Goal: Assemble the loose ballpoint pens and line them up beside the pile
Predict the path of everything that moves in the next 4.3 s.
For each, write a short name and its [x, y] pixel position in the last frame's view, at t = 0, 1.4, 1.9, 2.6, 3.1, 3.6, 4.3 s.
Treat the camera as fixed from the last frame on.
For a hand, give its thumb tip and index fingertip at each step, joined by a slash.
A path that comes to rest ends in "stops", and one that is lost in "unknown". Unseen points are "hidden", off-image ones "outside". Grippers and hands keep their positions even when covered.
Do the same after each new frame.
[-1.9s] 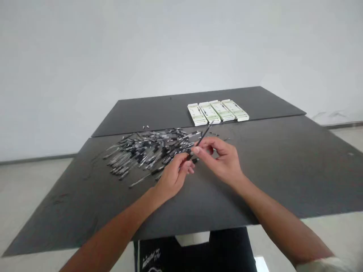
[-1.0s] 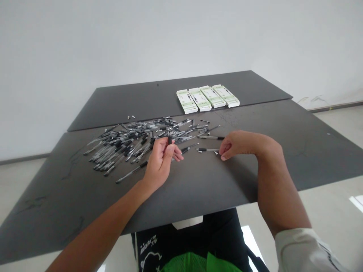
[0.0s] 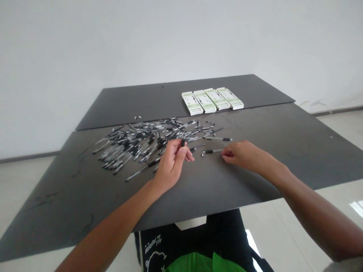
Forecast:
clear pen with black grip: [183, 144] [190, 150] stops
left hand: [186, 148]/[187, 146] [191, 154]/[194, 151] [192, 152]/[193, 151] [192, 151]/[194, 154] stops
right hand: [223, 159]/[223, 161] [194, 135]/[191, 133] [191, 142]/[186, 130] [191, 135]/[178, 138] [189, 135]/[176, 139] [192, 135]/[179, 138] [191, 137]/[180, 140]

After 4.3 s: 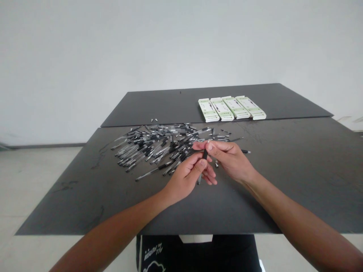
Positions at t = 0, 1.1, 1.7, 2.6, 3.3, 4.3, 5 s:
clear pen with black grip: [203, 160] [193, 149] [184, 142] [170, 138] [166, 136] [201, 153] [203, 154]
silver cone pen tip: [207, 144] [190, 130] [181, 124] [170, 119] [172, 118] [209, 143] hidden
left hand: [208, 159]/[210, 164] [194, 145]/[196, 146] [186, 137]/[188, 139] [175, 130]/[179, 132] [177, 131]/[181, 133] [205, 156]/[208, 161] [206, 158]/[209, 162]
right hand: [206, 145]/[194, 147] [218, 166]/[220, 164] [205, 163]/[201, 160] [194, 157]/[192, 155] [187, 158]/[189, 157] [210, 132]/[204, 131] [212, 136]/[204, 139]

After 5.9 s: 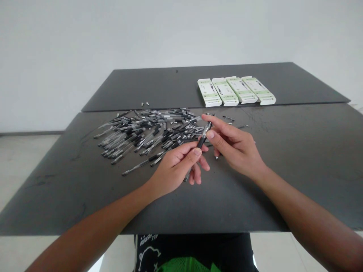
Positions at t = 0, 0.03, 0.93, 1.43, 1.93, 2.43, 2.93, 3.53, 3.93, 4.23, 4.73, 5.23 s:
clear pen with black grip: [198, 150] [198, 150] [197, 142] [277, 98] [311, 116] [314, 116] [332, 119] stops
clear pen with black grip: hidden hidden hidden [240, 153] [240, 153] [240, 153] [238, 154] [235, 151] [203, 146] [196, 146] [189, 151] [190, 153]
clear pen cap with black clip: [207, 128] [207, 129] [203, 123] [295, 60] [305, 110] [305, 111] [314, 110] stops
left hand: [204, 148]/[207, 152] [204, 148]/[207, 152] [202, 143]/[202, 152] [192, 138]/[198, 141] [188, 135]/[191, 137] [184, 132]/[180, 131] [185, 133]/[182, 132] [187, 135]/[185, 140] [205, 148]/[204, 145] [202, 147]/[198, 144] [192, 135]/[194, 141] [196, 138]/[197, 145]
right hand: [208, 136]/[200, 116] [208, 136]/[199, 116] [199, 143]/[189, 137] [271, 88]/[258, 102] [309, 118]/[312, 113] [311, 117]/[318, 113] [247, 159]/[244, 151] [237, 156]/[234, 155] [209, 157]/[206, 154] [202, 158]/[200, 155] [238, 129]/[237, 130] [237, 130]/[234, 130]

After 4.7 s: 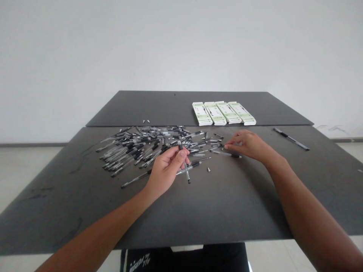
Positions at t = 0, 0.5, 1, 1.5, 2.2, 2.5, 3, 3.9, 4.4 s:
clear pen with black grip: [185, 163] [186, 165] [198, 177] [201, 181] [201, 181] [203, 183] [204, 183] [202, 182] [197, 174]
black ink refill: [225, 145] [224, 146] [221, 137] [225, 150] [237, 145] [248, 151] [249, 152] [232, 158] hidden
left hand: [188, 150]/[189, 155] [191, 152]/[191, 158] [207, 175]/[205, 178] [208, 181]/[209, 184] [208, 180]/[208, 182] [210, 184]/[210, 186] [210, 188]/[209, 188] [210, 187]/[207, 189] [200, 171]/[202, 172]
right hand: [226, 146]/[226, 147] [226, 146]/[224, 146] [221, 142]/[214, 131] [224, 145]/[227, 132] [240, 138]/[223, 144] [248, 143]/[233, 162] [245, 145]/[232, 163] [218, 160]/[213, 174] [223, 148]/[222, 147]

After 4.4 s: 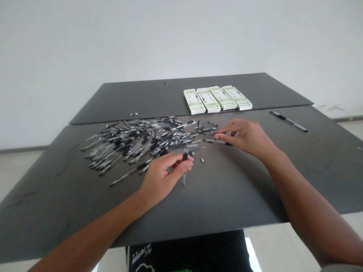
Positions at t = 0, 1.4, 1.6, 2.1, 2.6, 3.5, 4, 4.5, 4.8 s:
clear pen with black grip: [217, 142] [217, 142] [217, 142] [225, 153] [228, 136] [224, 133] [221, 134] stops
left hand: [190, 162]/[192, 163] [190, 160]/[192, 163] [191, 159]/[193, 164] [188, 157]/[191, 162] [190, 161]/[193, 163] [191, 161]/[194, 162] [197, 172]/[199, 174] [195, 173]/[200, 172] [194, 172]/[200, 170]
right hand: [216, 136]/[215, 135] [215, 132]/[214, 133] [216, 137]/[216, 140] [222, 156]/[218, 156] [232, 143]/[230, 142] [223, 131]/[222, 130] [201, 162]/[202, 156] [209, 161]/[202, 154] [210, 160]/[206, 154]

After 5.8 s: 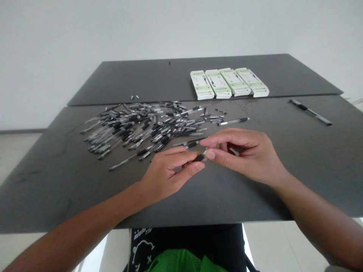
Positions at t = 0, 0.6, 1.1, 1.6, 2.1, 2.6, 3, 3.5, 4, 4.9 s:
clear pen with black grip: [192, 162] [198, 160] [200, 168] [196, 167] [198, 168] [197, 167] [197, 167] [196, 166] [148, 122] [128, 113]
silver cone pen tip: [206, 153] [205, 149] [204, 149] [198, 144] [201, 145] [201, 146] [202, 146] [202, 144] [143, 100] [119, 91]
left hand: [203, 163]/[202, 168] [205, 163]/[207, 175] [207, 165]/[213, 177] [207, 162]/[212, 176] [206, 163]/[210, 177] [207, 164]/[208, 178] [206, 164]/[208, 177] [207, 163]/[207, 179] [155, 108]/[159, 121] [130, 95]/[138, 113]
right hand: [206, 155]/[199, 144] [195, 161]/[198, 148] [202, 154]/[186, 143] [200, 148]/[184, 147] [200, 148]/[189, 148] [200, 147]/[186, 148] [198, 150]/[187, 153] [200, 148]/[189, 150] [207, 151]/[208, 145] [189, 141]/[186, 139]

